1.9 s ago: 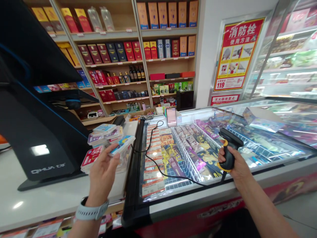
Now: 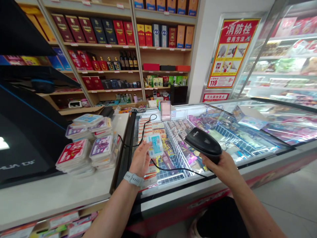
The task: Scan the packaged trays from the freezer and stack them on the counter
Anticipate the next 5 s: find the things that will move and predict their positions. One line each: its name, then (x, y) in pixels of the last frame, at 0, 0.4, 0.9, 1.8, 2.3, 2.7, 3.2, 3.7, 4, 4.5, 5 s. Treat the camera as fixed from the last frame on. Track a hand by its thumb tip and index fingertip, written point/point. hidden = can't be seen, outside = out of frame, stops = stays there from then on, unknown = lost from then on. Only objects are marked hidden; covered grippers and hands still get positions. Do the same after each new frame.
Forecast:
black and yellow barcode scanner: (205, 143) (204, 131) (183, 132) (174, 141) (181, 141) (180, 144) (175, 147) stops
clear tray with blue label: (155, 145) (154, 141) (156, 130) stops
left hand: (153, 142)/(152, 141) (156, 145)/(154, 139) (159, 134)/(154, 129) (157, 136)/(153, 131) stops
right hand: (202, 157)/(203, 154) (201, 142)/(202, 140) (187, 140)/(185, 134) (183, 148)/(179, 140) (188, 152)/(186, 148) (187, 156)/(186, 153) (184, 158)/(181, 153) (183, 158)/(181, 153) (183, 158)/(181, 153) (184, 158)/(182, 155) (184, 157)/(181, 151)

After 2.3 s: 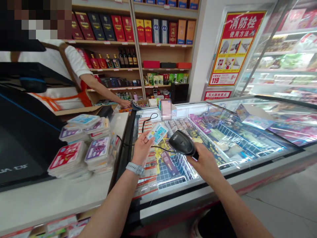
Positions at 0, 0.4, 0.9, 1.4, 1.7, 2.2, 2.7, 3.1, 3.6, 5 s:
black and yellow barcode scanner: (183, 143) (181, 146) (177, 150) (177, 150) (177, 150) (177, 150) (177, 151) (194, 147) (213, 148) (212, 150)
clear tray with blue label: (158, 134) (157, 133) (158, 132) (158, 133) (158, 132) (157, 133) (157, 133) (166, 136) (179, 134) (187, 139)
left hand: (156, 137)/(152, 132) (156, 137)/(152, 131) (155, 137)/(151, 131) (154, 137)/(151, 131) (154, 137)/(151, 131) (154, 137)/(151, 131) (154, 137)/(150, 132) (163, 138)/(159, 133) (179, 141)/(175, 137) (186, 143)/(186, 136)
right hand: (190, 155)/(189, 151) (189, 160)/(189, 157) (186, 161)/(183, 157) (185, 161)/(183, 156) (185, 162)/(183, 156) (186, 162)/(184, 158) (186, 161)/(183, 154) (197, 158)/(200, 147) (209, 157)/(214, 150) (207, 161)/(212, 154)

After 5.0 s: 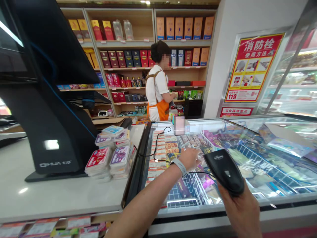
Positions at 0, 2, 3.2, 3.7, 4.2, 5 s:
black and yellow barcode scanner: (225, 172) (193, 181) (192, 182) (195, 179) (195, 178) (195, 173)
clear tray with blue label: (199, 157) (219, 154) stops
clear tray with blue label: (113, 131) (126, 121) (165, 147) (168, 147) stops
left hand: (198, 161)/(198, 153) (134, 121)/(133, 118) (166, 153)/(164, 148) (168, 152)/(165, 146) (166, 151)/(161, 143) (165, 151)/(162, 144)
right hand: (220, 183)/(226, 177) (204, 194)/(199, 180) (205, 195)/(199, 180) (204, 193)/(200, 180) (204, 191)/(200, 178) (204, 188)/(200, 177)

